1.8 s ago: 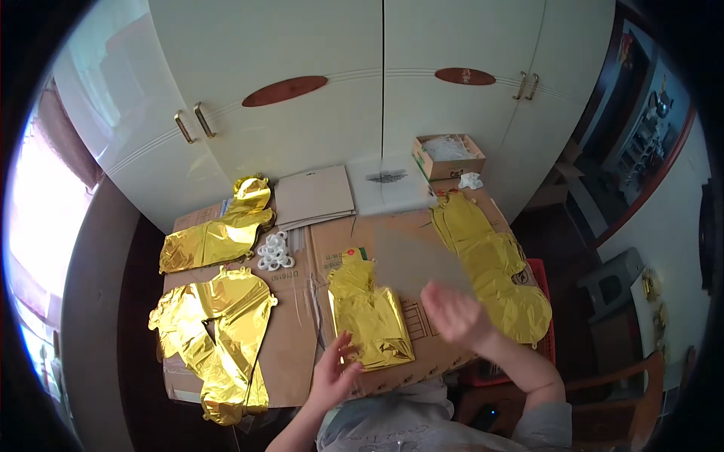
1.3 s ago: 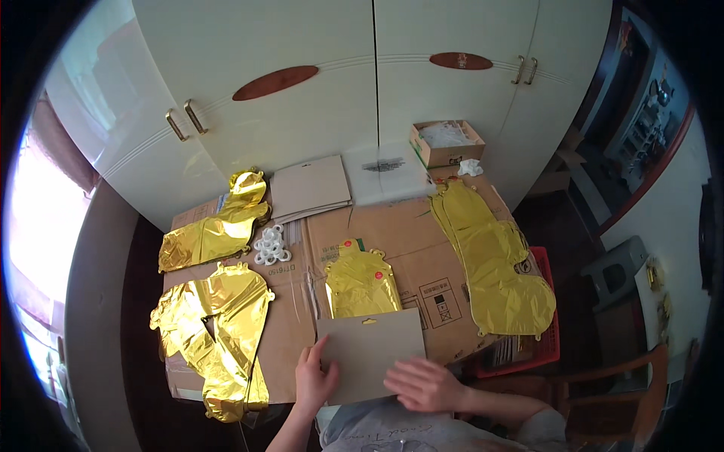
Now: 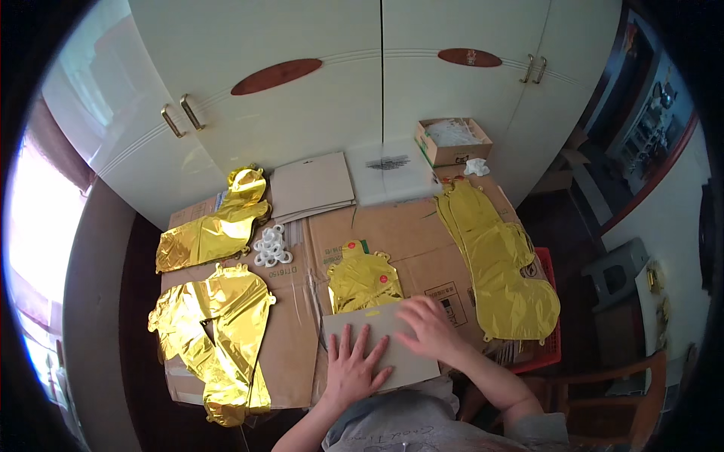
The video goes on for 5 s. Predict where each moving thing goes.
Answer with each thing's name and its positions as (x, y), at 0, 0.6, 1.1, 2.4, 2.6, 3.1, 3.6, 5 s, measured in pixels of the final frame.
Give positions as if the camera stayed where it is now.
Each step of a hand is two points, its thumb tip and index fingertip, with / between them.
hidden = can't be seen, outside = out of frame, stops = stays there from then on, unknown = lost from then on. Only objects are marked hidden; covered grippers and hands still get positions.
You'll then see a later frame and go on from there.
gold foil balloon: (364, 282) (361, 279) (358, 281) (371, 329) (370, 330) (379, 330) (379, 330) hidden
right hand: (397, 334)/(398, 310) (380, 287)/(382, 260) (386, 292)/(386, 279) (396, 337)/(388, 328) (395, 347)/(391, 334) (393, 357)/(391, 335) (385, 330)/(385, 305) unknown

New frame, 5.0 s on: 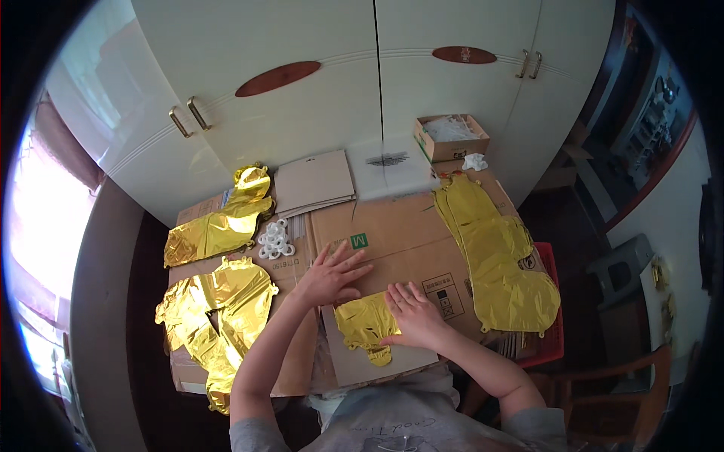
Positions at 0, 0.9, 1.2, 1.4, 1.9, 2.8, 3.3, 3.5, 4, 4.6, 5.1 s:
grey cardboard backing card: (379, 339) (379, 339) (379, 339) (379, 339) (379, 339) (379, 339) (379, 339) (379, 339) (374, 341) (458, 351) (454, 282)
left hand: (358, 298)/(369, 265) (337, 311)/(342, 265) (390, 325)/(383, 280) (388, 339)/(372, 288) (375, 369)/(350, 312) (365, 381)/(344, 329) (358, 325)/(361, 298) (377, 310)/(395, 289) (384, 326)/(406, 304) stops

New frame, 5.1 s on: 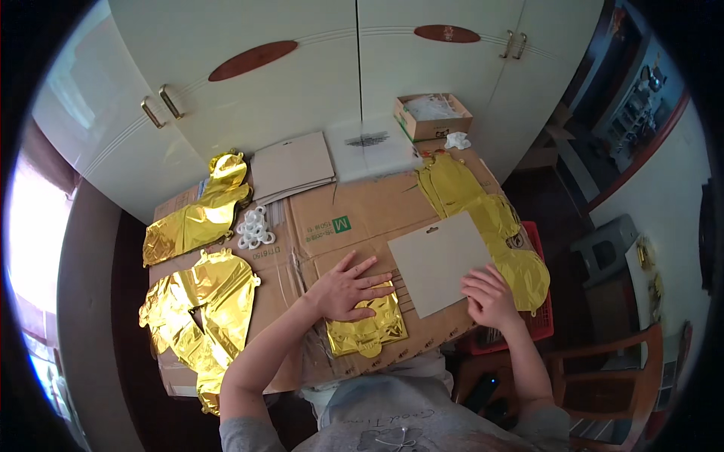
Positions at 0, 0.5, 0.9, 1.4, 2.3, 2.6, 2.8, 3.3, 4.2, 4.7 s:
left hand: (374, 312)/(393, 288) (372, 303)/(392, 288) (372, 306)/(390, 288) (368, 308)/(388, 289) (371, 301)/(391, 281) stops
right hand: (468, 296)/(462, 291) (367, 343)/(364, 320) (361, 318)/(368, 316) (361, 320)/(362, 317) (366, 310)/(368, 309) (366, 313)/(367, 311) (367, 324)/(367, 321) (356, 344)/(352, 327) (348, 335)/(352, 333) (354, 350)/(345, 334)

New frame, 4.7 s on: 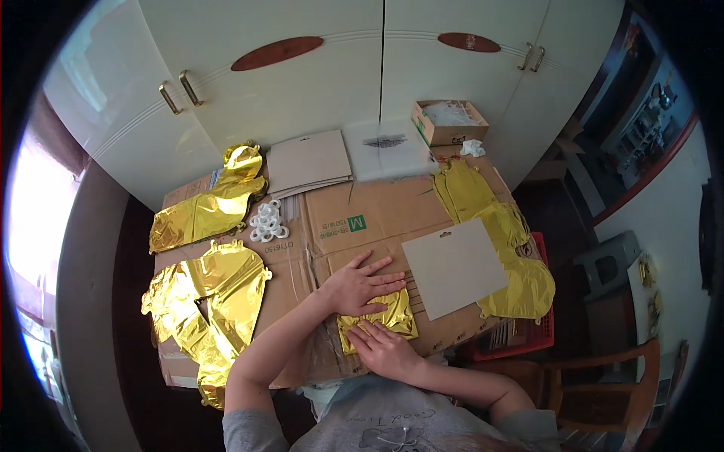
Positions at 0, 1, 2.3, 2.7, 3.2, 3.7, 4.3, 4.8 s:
grey cardboard backing card: (455, 268) (455, 268) (455, 268) (458, 266) (386, 310) (390, 306) stops
gold foil balloon: (377, 318) (376, 318) (387, 349) (452, 323) (413, 275) (389, 300) (385, 316) (384, 311)
left hand: (384, 308)/(404, 283) (384, 303)/(404, 291) (383, 336)/(393, 313) (422, 318)/(429, 296) (343, 335)/(344, 309) (357, 312)/(359, 303) (367, 297)/(372, 292) (360, 290)/(358, 265)
right hand: (362, 349)/(354, 332) (362, 355)/(362, 324) (398, 370)/(395, 362) (478, 328)/(479, 322) (423, 269)/(421, 266) (404, 308)/(400, 296) (413, 367)/(402, 348) (387, 333)/(389, 293)

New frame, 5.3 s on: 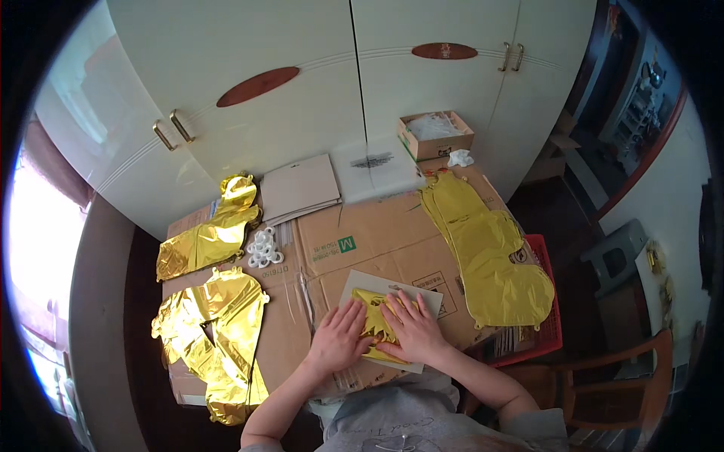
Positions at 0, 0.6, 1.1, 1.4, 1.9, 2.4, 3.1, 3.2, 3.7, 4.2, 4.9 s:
grey cardboard backing card: (384, 321) (386, 321) (386, 321) (383, 333) (376, 359) (377, 361) (377, 362) (369, 363) (350, 353) (309, 335) (281, 362)
gold foil balloon: (377, 324) (379, 325) (376, 326) (374, 338) (369, 365) (371, 371) (372, 371) (365, 373) (346, 362) (302, 348) (278, 378)
clear plastic bag with printed text: hidden hidden hidden hidden hidden hidden hidden hidden (372, 172) (390, 227) (388, 303)
left hand: (367, 337)/(361, 307) (384, 334)/(364, 298) (360, 332)/(334, 299) (353, 393)/(362, 382) (368, 390)/(379, 392) (363, 389)/(379, 393) (366, 392)/(375, 391) (360, 393)/(365, 390) (343, 381)/(347, 387) (314, 372)/(311, 368) (285, 396)/(293, 396)
right hand: (379, 345)/(385, 305) (379, 347)/(387, 305) (379, 351)/(390, 303) (376, 365)/(389, 317) (367, 361)/(362, 333) (360, 351)/(352, 332) (363, 317)/(363, 305) (366, 247)/(364, 236) (380, 197)/(383, 198) (367, 242)/(372, 240) (459, 158)/(462, 157)

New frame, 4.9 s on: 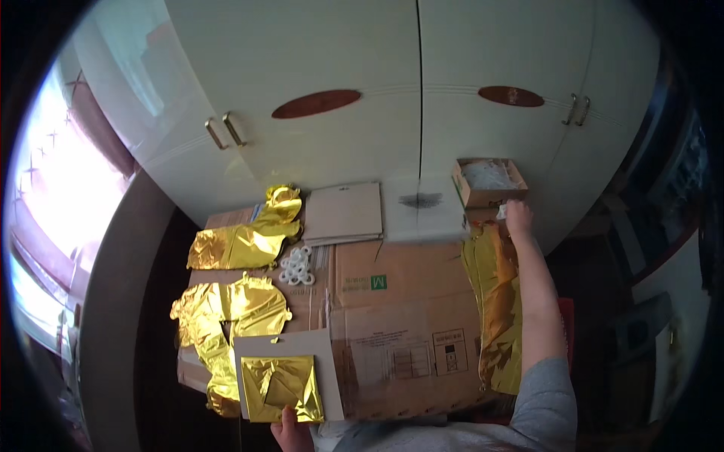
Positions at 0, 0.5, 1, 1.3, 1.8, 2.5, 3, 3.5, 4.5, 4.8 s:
grey cardboard backing card: (288, 375) (298, 378) (318, 386) (316, 388) (343, 392) (353, 386) (358, 378) (361, 373) (370, 350) (375, 349)
gold foil balloon: (282, 389) (290, 387) (313, 394) (312, 397) (336, 401) (348, 394) (353, 381) (356, 377) (365, 355) (370, 354)
clear plastic bag with printed text: (405, 345) (394, 351) (391, 338) (393, 338) (390, 337) (374, 349) (363, 363) (363, 364) (371, 354) (375, 354)
left hand: (283, 406)/(292, 408) (287, 406)/(292, 401) (309, 412)/(317, 411) (307, 414)/(315, 412) (328, 419)/(335, 418) (342, 412)/(352, 410) (346, 398)/(356, 398) (344, 407)/(354, 407) (354, 390)/(357, 389) (356, 407)/(356, 388)
right hand: (506, 209)/(509, 208) (397, 391)/(386, 369) (384, 372)/(385, 355) (387, 370)/(386, 357) (386, 364)/(388, 362) (373, 378)/(375, 377) (368, 388)/(368, 387) (366, 393)/(367, 392) (368, 393)/(369, 391) (376, 389)/(377, 387)

